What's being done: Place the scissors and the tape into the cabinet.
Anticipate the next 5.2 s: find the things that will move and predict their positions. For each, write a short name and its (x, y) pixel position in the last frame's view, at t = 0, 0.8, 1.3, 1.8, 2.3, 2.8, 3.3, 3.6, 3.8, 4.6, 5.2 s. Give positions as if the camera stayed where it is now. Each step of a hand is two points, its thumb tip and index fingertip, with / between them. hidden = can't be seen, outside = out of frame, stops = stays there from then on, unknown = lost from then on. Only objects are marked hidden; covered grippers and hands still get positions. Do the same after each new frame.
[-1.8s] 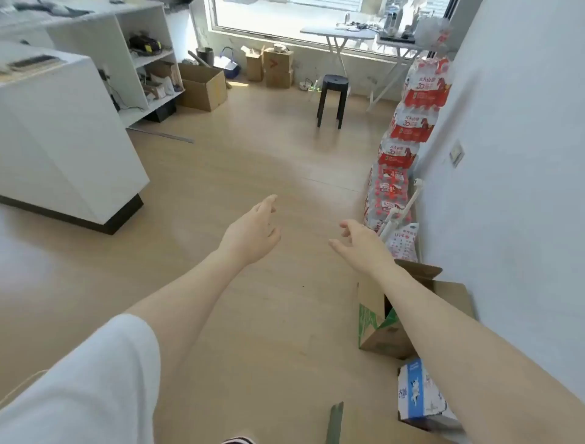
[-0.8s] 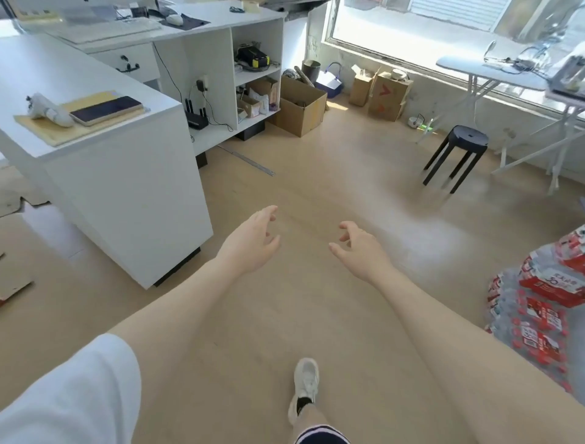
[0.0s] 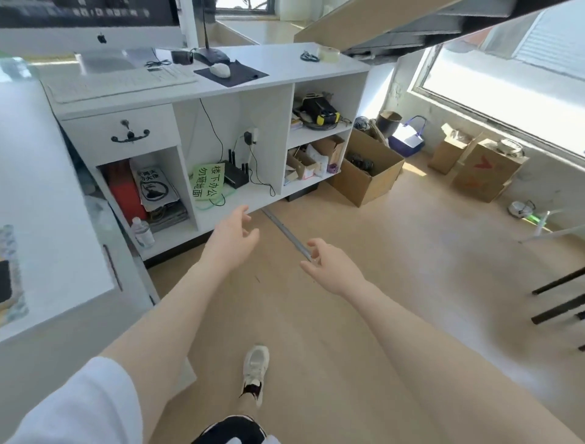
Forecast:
blue-handled scissors: (310, 57) (310, 57) (310, 57) (310, 57) (311, 53) (322, 63) (346, 104) (330, 111) (316, 122) (298, 131) (295, 132)
roll of clear packing tape: (329, 54) (329, 54) (329, 54) (329, 54) (329, 53) (343, 61) (366, 93) (350, 104) (336, 110) (322, 114) (307, 121)
left hand: (257, 227)/(247, 202) (329, 106)/(326, 99) (318, 69)/(314, 60) (319, 53)/(317, 52) (318, 61)/(313, 62) (330, 73)/(319, 66) (352, 115)/(346, 116) (338, 131)/(333, 124) (320, 140)/(317, 129) (292, 148)/(290, 140) (288, 137)/(285, 134)
right hand: (301, 258)/(307, 239) (353, 111)/(356, 109) (330, 71)/(329, 67) (333, 48)/(332, 46) (332, 65)/(331, 61) (345, 74)/(344, 69) (369, 109)/(367, 102) (353, 119)/(352, 112) (339, 124)/(338, 117) (327, 128)/(324, 121) (311, 133)/(306, 130)

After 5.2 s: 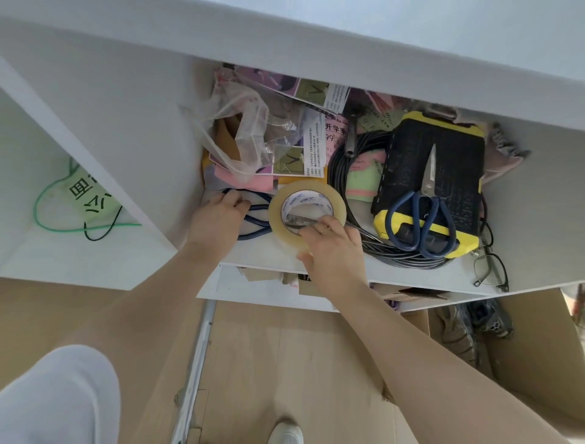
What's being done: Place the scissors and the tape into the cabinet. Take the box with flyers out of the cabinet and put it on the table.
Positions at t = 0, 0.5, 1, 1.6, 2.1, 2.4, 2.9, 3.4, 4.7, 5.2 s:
blue-handled scissors: (257, 215) (248, 215) (196, 225) stops
roll of clear packing tape: (307, 213) (301, 206) (274, 232) hidden hidden hidden hidden hidden hidden hidden
left hand: (228, 216)/(242, 198) (230, 226)/(239, 203) outside unknown
right hand: (302, 252)/(302, 230) (287, 242)/(294, 213) (95, 432)/(99, 347) unknown

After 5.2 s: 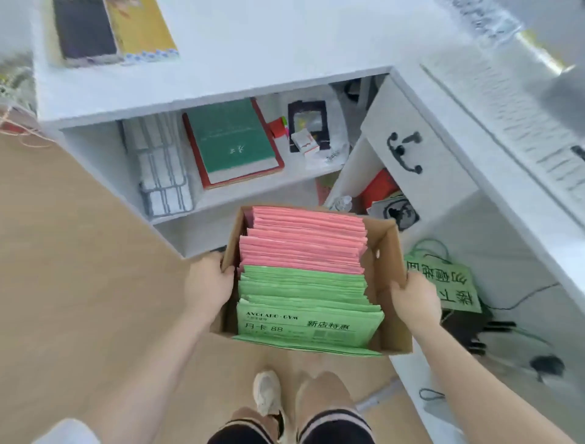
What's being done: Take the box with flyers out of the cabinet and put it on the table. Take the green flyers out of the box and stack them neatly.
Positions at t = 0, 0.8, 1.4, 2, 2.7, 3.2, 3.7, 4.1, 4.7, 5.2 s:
cardboard box of pink and green flyers: (313, 280) outside outside outside outside stops
stack of green "88" flyers: (308, 326) outside outside outside outside outside outside hidden outside outside
left hand: (228, 265)/(229, 267) outside outside outside outside outside outside outside outside outside
right hand: (394, 281)/(401, 286) outside outside outside outside outside outside unknown

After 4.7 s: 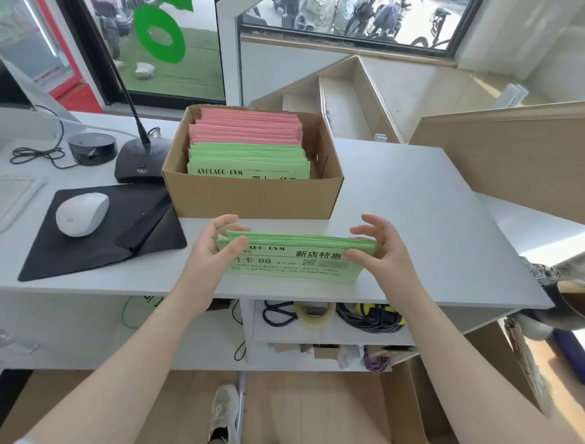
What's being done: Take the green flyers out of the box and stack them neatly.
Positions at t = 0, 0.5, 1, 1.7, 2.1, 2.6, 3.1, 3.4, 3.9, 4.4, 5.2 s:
stack of green "88" flyers: (295, 256) (308, 233) (342, 241) (432, 203) (435, 171) (432, 176) (438, 168) stops
stack of green "365" flyers: (249, 170) (249, 170) (249, 170) (249, 170) (249, 170) (249, 170) (249, 170) (249, 170) (249, 170) (249, 170) (248, 186)
left hand: (244, 236)/(243, 216) (268, 233)/(255, 222) (297, 244)/(299, 226) (404, 186)/(396, 178) (418, 151)/(406, 139) (424, 167)/(417, 157) (429, 164)/(421, 152) (430, 153)/(435, 140) (297, 132)/(313, 122) (229, 170)/(237, 154) (219, 168)/(226, 156)
right hand: (344, 252)/(357, 218) (345, 240)/(362, 229) (380, 250)/(380, 234) (455, 216)/(465, 215) (465, 191)/(469, 187) (450, 178)/(438, 166) (453, 171)/(440, 157) (442, 159)/(433, 153) (337, 145)/(328, 144) (261, 164)/(254, 153) (262, 174)/(253, 160)

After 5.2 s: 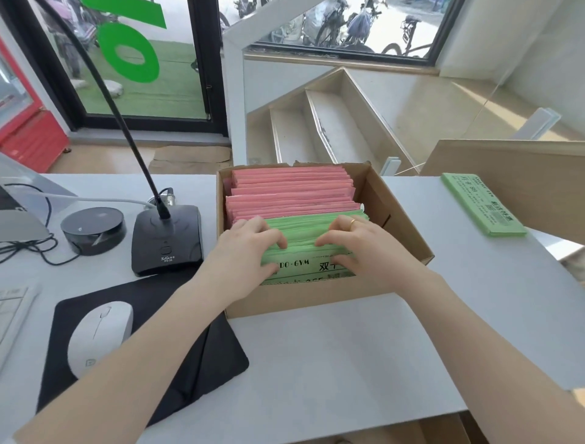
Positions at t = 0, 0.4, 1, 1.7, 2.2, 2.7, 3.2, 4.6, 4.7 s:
stack of green "365" flyers: (303, 265) (306, 268) (374, 256) (401, 351) (425, 335) (422, 337) (422, 340) (487, 295) (489, 289)
left hand: (280, 260)/(286, 241) (291, 264)/(288, 246) (377, 263)/(379, 258) (379, 374)/(377, 358) (412, 348)/(409, 336) (393, 322)/(412, 338) (445, 354)/(413, 339) (471, 278)/(468, 264) (476, 268)/(470, 258)
right hand: (330, 258)/(317, 241) (325, 260)/(319, 249) (447, 250)/(433, 232) (491, 360)/(490, 324) (500, 346)/(514, 330) (441, 342)/(428, 323) (481, 342)/(496, 335) (545, 301)/(547, 291) (538, 290)/(543, 286)

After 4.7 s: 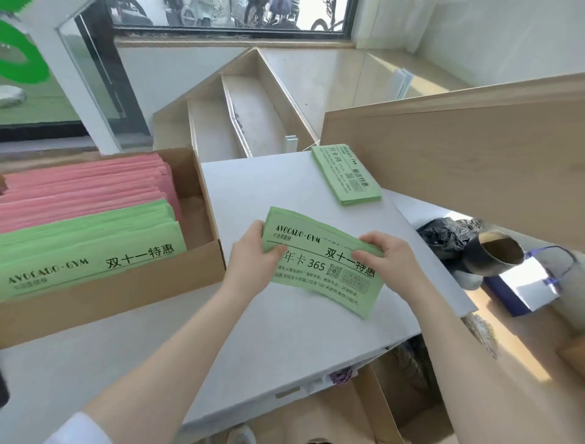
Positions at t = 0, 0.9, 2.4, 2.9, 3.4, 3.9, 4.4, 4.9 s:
stack of green "365" flyers: (322, 260) (301, 195) (299, 177) stops
stack of green "365" flyers: (91, 264) (91, 264) (91, 264) (91, 264) (69, 277) (46, 249) (164, 328) (193, 349)
left hand: (283, 243)/(279, 233) (289, 184)/(279, 169) (260, 182)/(260, 174) (34, 259)/(45, 252) (23, 276)/(33, 272) outside (110, 341)/(94, 329) (121, 366)/(113, 350)
right hand: (351, 254)/(351, 249) (318, 216)/(324, 199) (250, 177)/(240, 175) (120, 240)/(98, 237) (97, 261)/(94, 250) (98, 227)/(106, 214) (192, 299)/(188, 281) (252, 338)/(246, 294)

